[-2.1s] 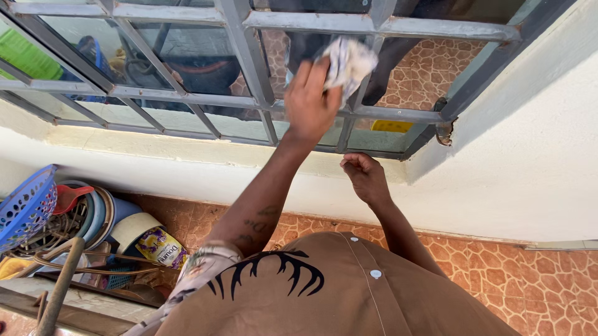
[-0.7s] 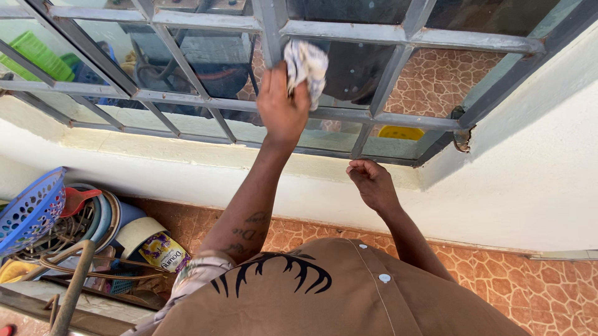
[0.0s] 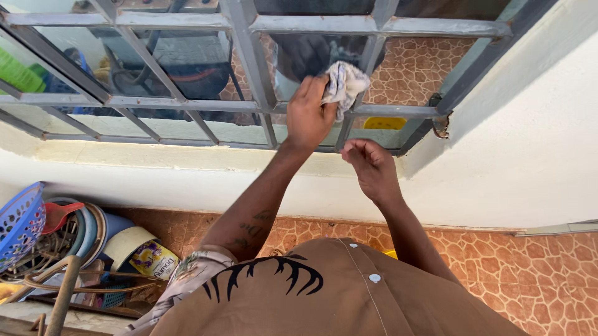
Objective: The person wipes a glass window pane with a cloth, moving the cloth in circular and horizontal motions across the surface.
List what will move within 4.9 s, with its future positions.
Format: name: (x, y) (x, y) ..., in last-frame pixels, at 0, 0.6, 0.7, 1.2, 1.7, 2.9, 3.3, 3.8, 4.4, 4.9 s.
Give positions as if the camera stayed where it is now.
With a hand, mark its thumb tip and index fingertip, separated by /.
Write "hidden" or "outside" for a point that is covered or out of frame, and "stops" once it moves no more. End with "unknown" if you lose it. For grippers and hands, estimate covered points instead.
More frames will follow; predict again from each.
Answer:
beige cloth with blue pattern: (343, 88) (443, 104) (445, 83) (413, 67) (408, 57) (369, 104) (369, 105) (387, 103) (435, 85) (384, 115)
left hand: (328, 95)/(321, 76) (387, 152)/(391, 123) (384, 148)/(383, 124) (354, 133)/(352, 122) (349, 132)/(345, 122) (343, 140)/(340, 130) (346, 140)/(344, 130) (348, 142)/(344, 132) (355, 143)/(349, 134) (355, 144)/(349, 135)
right hand: (349, 153)/(345, 152) (427, 109)/(415, 103) (418, 87)/(430, 78) (374, 78)/(416, 56) (370, 72)/(409, 46) (341, 120)/(365, 91) (342, 124)/(365, 92) (371, 114)/(401, 87) (407, 104)/(444, 74) (363, 130)/(375, 107)

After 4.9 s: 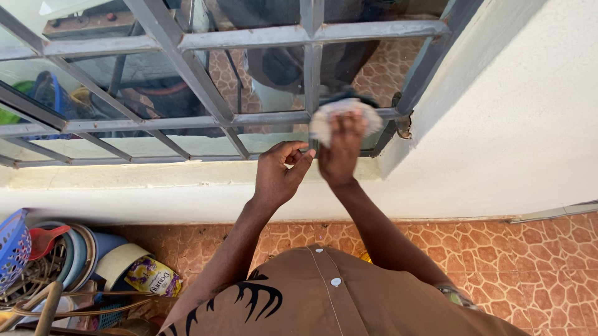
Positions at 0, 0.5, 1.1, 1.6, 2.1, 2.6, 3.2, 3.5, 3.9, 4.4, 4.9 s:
beige cloth with blue pattern: (346, 121) (333, 126) (372, 108) (380, 115) (385, 111) (386, 89) (211, 61) outside outside outside (179, 47)
left hand: (313, 155)/(307, 145) (305, 155)/(298, 146) (316, 159)/(309, 150) (315, 162)/(308, 153) (312, 168)/(307, 161) (278, 182)/(275, 173) (220, 197)/(220, 186) (209, 199)/(209, 188) (218, 192)/(218, 179) (240, 179)/(237, 168) (210, 142)/(199, 128)
right hand: (327, 138)/(335, 114) (317, 145)/(321, 120) (342, 121)/(378, 96) (353, 126)/(387, 103) (357, 122)/(394, 100) (362, 102)/(395, 79) (205, 97)/(185, 57) (205, 10)/outside outside outside (164, 88)/(137, 32)

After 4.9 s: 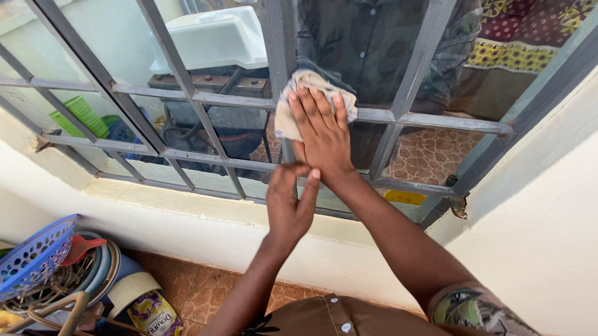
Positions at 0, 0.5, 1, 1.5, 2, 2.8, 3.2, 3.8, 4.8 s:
beige cloth with blue pattern: (314, 105) (336, 101) (392, 36) (391, 52) (306, 87) (360, 117) (301, 56) (313, 63) (370, 42)
left hand: (319, 178)/(310, 165) (353, 136)/(338, 100) (421, 66)/(416, 22) (415, 88)/(419, 42) (330, 108)/(324, 78) (386, 148)/(376, 111) (344, 77)/(313, 40) (349, 85)/(327, 48) (402, 77)/(393, 29)
right hand: (290, 131)/(291, 91) (324, 141)/(329, 99) (397, 156)/(425, 132) (381, 162)/(407, 142) (391, 164)/(414, 148) (386, 170)/(400, 157) (384, 171)/(395, 157) (371, 178)/(377, 163) (353, 177)/(365, 161)

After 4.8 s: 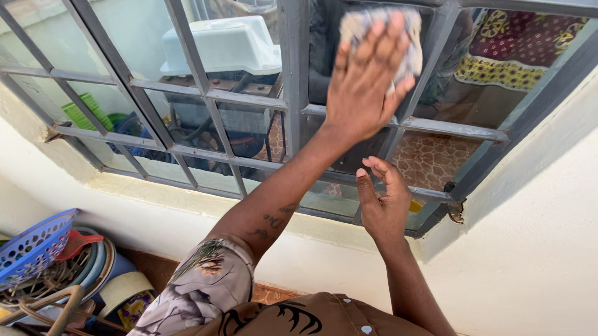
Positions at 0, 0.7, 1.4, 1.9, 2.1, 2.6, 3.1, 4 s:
beige cloth with blue pattern: (381, 47) (332, 76) (355, 79) (357, 122) (364, 133) (475, 130) (521, 38) (431, 81)
left hand: (410, 81)/(404, 36) (360, 97)/(356, 65) (349, 108)/(366, 83) (337, 109)/(320, 78) (351, 114)/(361, 113) (479, 156)/(481, 111) (424, 126)/(418, 111) (373, 142)/(376, 137)
right hand: (358, 173)/(370, 159) (365, 158)/(379, 148) (372, 88)/(388, 69) (389, 99)/(392, 91) (397, 112)/(399, 104) (445, 141)/(497, 122) (492, 43)/(561, 16) (401, 86)/(442, 59)

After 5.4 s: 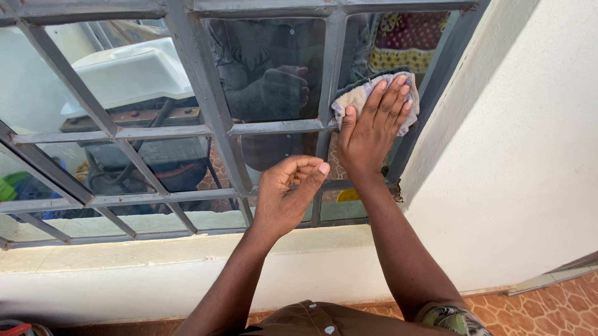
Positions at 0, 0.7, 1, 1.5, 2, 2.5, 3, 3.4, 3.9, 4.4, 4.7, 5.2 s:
beige cloth with blue pattern: (377, 105) (379, 84) (358, 116) (361, 105) (410, 71) (358, 128) (318, 143) (319, 160) (320, 150) (343, 143) (340, 156) (344, 149)
left hand: (325, 171)/(325, 166) (321, 170)/(317, 167) (309, 173)/(309, 169) (295, 185)/(294, 178) (276, 192)/(278, 186) (274, 197)/(277, 191) (275, 199)/(279, 195) (295, 198)/(298, 193) (292, 203)/(295, 197) stops
right hand: (352, 108)/(386, 79) (354, 95)/(378, 64) (345, 123)/(368, 96) (335, 115)/(354, 84) (384, 79)/(420, 48) (344, 129)/(385, 126) (308, 149)/(327, 133) (314, 173)/(316, 152) (315, 161)/(322, 140) (331, 152)/(347, 130) (332, 162)/(357, 143) (332, 157)/(352, 135)

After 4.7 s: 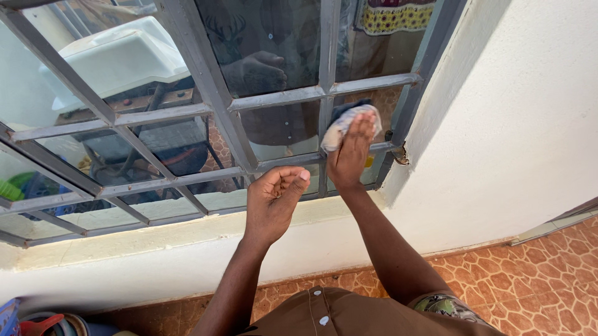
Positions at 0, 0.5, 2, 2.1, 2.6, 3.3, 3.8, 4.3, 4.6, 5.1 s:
beige cloth with blue pattern: (351, 128) (355, 120) outside outside outside outside outside outside outside outside
left hand: (304, 178)/(305, 173) (308, 178)/(309, 174) (264, 30)/outside outside outside outside outside outside outside outside
right hand: (343, 134)/(368, 112) (343, 129)/(363, 105) outside outside outside outside outside outside outside outside

